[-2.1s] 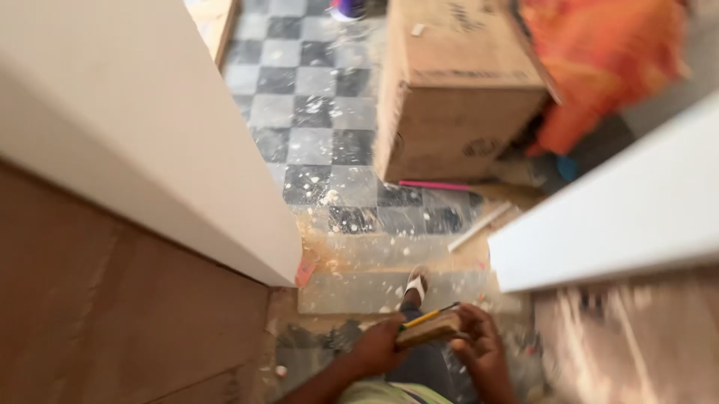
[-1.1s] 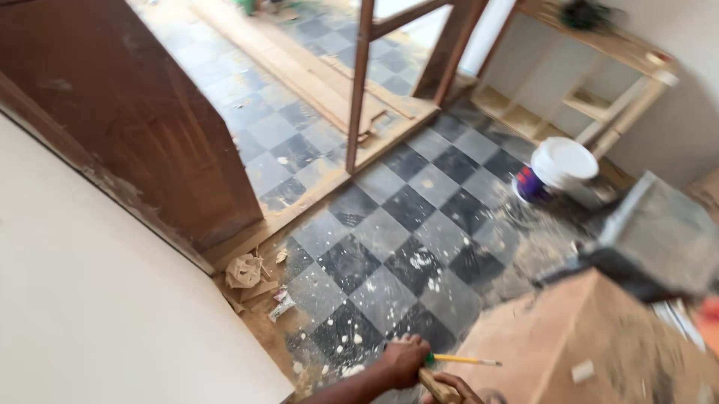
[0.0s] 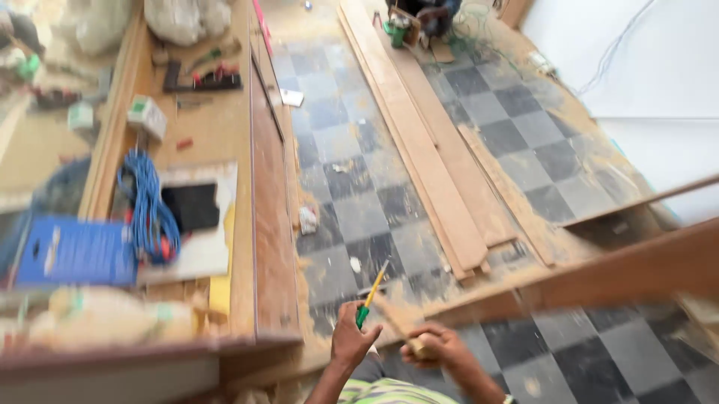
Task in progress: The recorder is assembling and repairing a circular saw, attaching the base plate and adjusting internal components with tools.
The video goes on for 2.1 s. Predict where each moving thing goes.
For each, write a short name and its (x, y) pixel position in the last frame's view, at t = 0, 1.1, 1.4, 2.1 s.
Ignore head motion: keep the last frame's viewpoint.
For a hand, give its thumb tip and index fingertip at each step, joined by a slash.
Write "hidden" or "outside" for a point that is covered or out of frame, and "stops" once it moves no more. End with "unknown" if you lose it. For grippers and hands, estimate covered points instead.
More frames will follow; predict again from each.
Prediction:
small green-handled screwdriver with yellow shaft: (370, 297) (347, 64) outside outside
wooden-handled hammer: (413, 343) (459, 14) (452, 16) outside
left hand: (378, 322)/(364, 302) (351, 66)/(344, 70) outside outside
right hand: (420, 334)/(411, 336) (446, 13)/(451, 17) (442, 11)/(444, 18) outside

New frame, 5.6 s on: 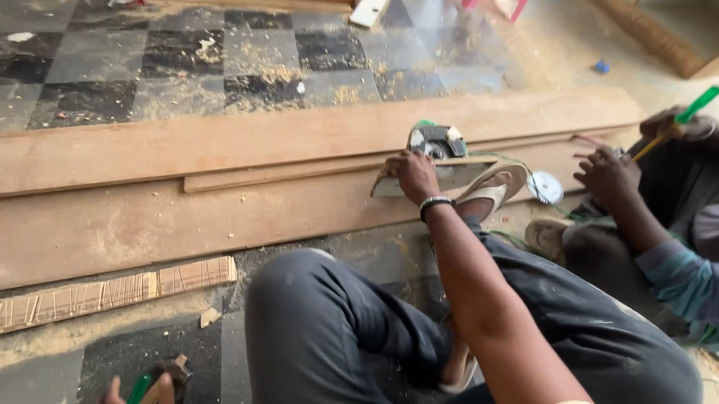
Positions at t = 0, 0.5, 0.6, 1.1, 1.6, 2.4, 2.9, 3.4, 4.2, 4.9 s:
green circular saw with plywood base: (436, 151) (430, 155) (430, 154) (417, 165) (416, 158) (412, 158) (405, 160) (410, 158) stops
long green-handled screwdriver with yellow shaft: (677, 121) (677, 121) (677, 121) (677, 121) (677, 121) (492, 63) (425, 78) (430, 65) (503, 70) (489, 93)
right hand: (393, 170)/(386, 163) (391, 166)/(387, 158) (395, 163)/(390, 158) (485, 168)/(466, 170) (646, 130)/(661, 134) (495, 60)/(475, 81) (417, 76)/(408, 91) (418, 62)/(409, 71) (493, 65)/(480, 76) (480, 89)/(467, 97)

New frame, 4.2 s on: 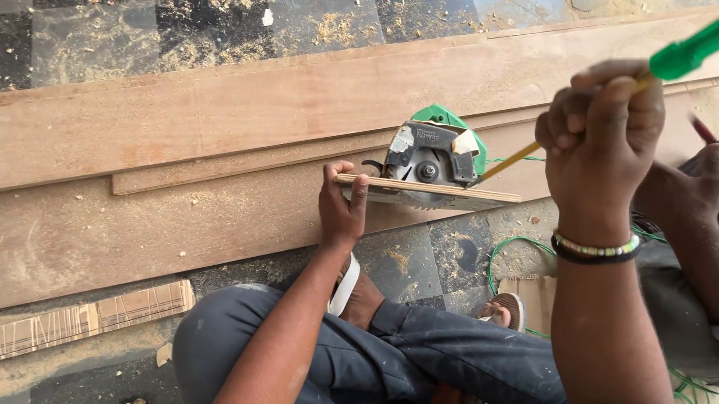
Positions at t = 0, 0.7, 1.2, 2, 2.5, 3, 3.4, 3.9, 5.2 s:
green circular saw with plywood base: (431, 166) (432, 162) (436, 165) (440, 153) (439, 152) (440, 151) (439, 150) (440, 150) (435, 156)
long green-handled screwdriver with yellow shaft: (629, 85) (593, 110) (630, 121) (460, 208) (444, 227) (459, 213) (453, 214) (446, 215) (612, 75)
left hand: (364, 177)/(350, 168) (378, 178)/(339, 162) (415, 199)/(346, 154) (404, 184)/(353, 164) (408, 187)/(354, 162) (409, 191)/(350, 155) (405, 198)/(355, 154) (413, 204)/(355, 158) (422, 205)/(344, 169)
right hand: (619, 87)/(581, 100) (577, 136)/(543, 139) (660, 122)/(612, 138) (443, 223)/(462, 197) (425, 239)/(437, 201) (436, 226)/(448, 203) (435, 230)/(441, 220) (422, 230)/(444, 195) (603, 113)/(552, 125)

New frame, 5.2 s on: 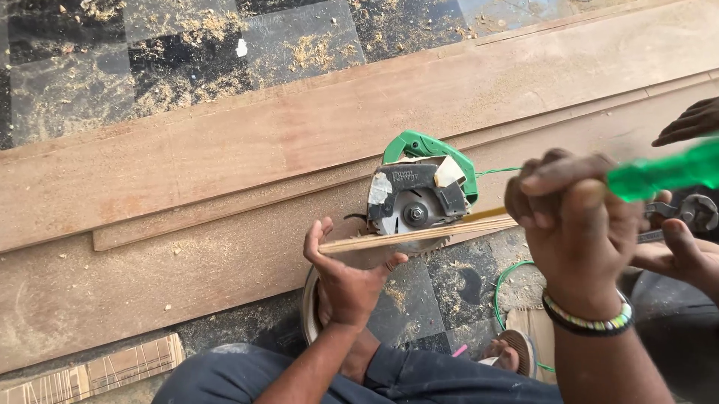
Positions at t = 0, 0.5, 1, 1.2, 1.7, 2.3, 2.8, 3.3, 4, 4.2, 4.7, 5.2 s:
long green-handled screwdriver with yellow shaft: (595, 187) (514, 244) (500, 255) (509, 323) stops
red-handled pincers: (668, 215) (668, 215) (668, 215) (668, 215) (669, 238) (684, 261) (486, 173) (448, 194) (460, 196) (444, 208) (449, 216) (441, 230)
left hand: (406, 260)/(317, 224) (403, 255)/(321, 218) (384, 254)/(322, 218) (376, 250)/(324, 220) (380, 261)/(328, 231) (382, 256)/(325, 227) (376, 244)/(337, 217) (436, 204)/(442, 178) (464, 243)/(460, 141) (443, 230)/(463, 158) (448, 242)/(481, 196) (444, 254)/(470, 197)
right hand: (597, 196)/(536, 199) (476, 237)/(452, 229) (527, 237)/(523, 208) (573, 272)/(598, 197) (653, 241)/(684, 208) outside (535, 162)/(491, 113) (509, 155)/(467, 160) (572, 123)/(492, 170) (573, 141)/(440, 165) (550, 221)/(409, 227) (505, 236)/(388, 245)

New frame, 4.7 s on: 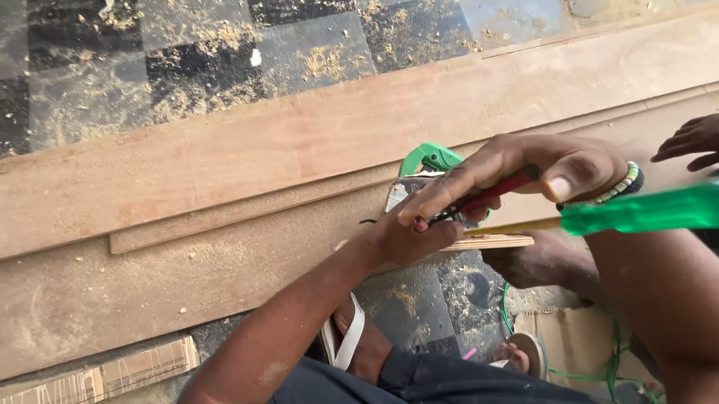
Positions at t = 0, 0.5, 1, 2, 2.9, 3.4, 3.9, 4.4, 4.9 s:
green circular saw with plywood base: (427, 196) (427, 196) (427, 196) (427, 196) (456, 204) (433, 201) stops
red-handled pincers: (461, 204) (460, 196) (452, 206) (467, 228) (502, 249) (491, 236) (498, 234) (510, 224) (496, 228)
left hand: (457, 231)/(487, 191) (454, 242)/(477, 190) (452, 245)/(467, 200) (454, 245)/(470, 196) (511, 262)/(420, 216) (437, 284)/(432, 205) (453, 258)/(482, 226) (462, 235)/(485, 223) (475, 235)/(488, 238)
right hand: (549, 197)/(429, 212) (515, 208)/(412, 227) (510, 221)/(409, 233) (514, 242)/(423, 228) (538, 274)/(430, 254) (538, 249)/(433, 242) (550, 246)/(440, 237) (540, 242)/(439, 209) (537, 243)/(431, 214)

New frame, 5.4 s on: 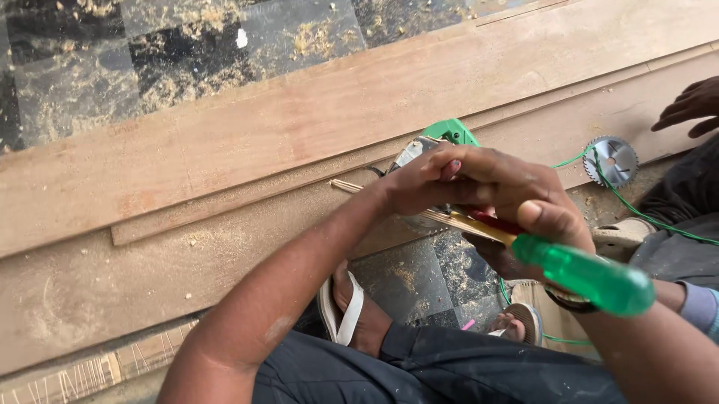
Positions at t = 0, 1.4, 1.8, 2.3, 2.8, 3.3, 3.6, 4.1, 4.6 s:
red-handled pincers: (466, 200) (433, 200) (429, 189) (440, 212) (439, 205) (437, 206) (433, 204) (433, 204) (462, 189)
left hand: (483, 194)/(498, 180) (487, 212)/(409, 153) (491, 207)/(413, 150) (486, 211)/(414, 159) (482, 193)/(410, 158) (495, 213)/(424, 150) (487, 211)/(418, 144) (477, 209)/(396, 142) (502, 218)/(457, 120)
right hand: (534, 211)/(440, 167) (600, 142)/(541, 132) (476, 360)/(528, 196) (544, 266)/(409, 131) (497, 243)/(408, 132) (471, 235)/(411, 157) (464, 236)/(411, 148) (460, 236)/(393, 166) (502, 210)/(449, 136)

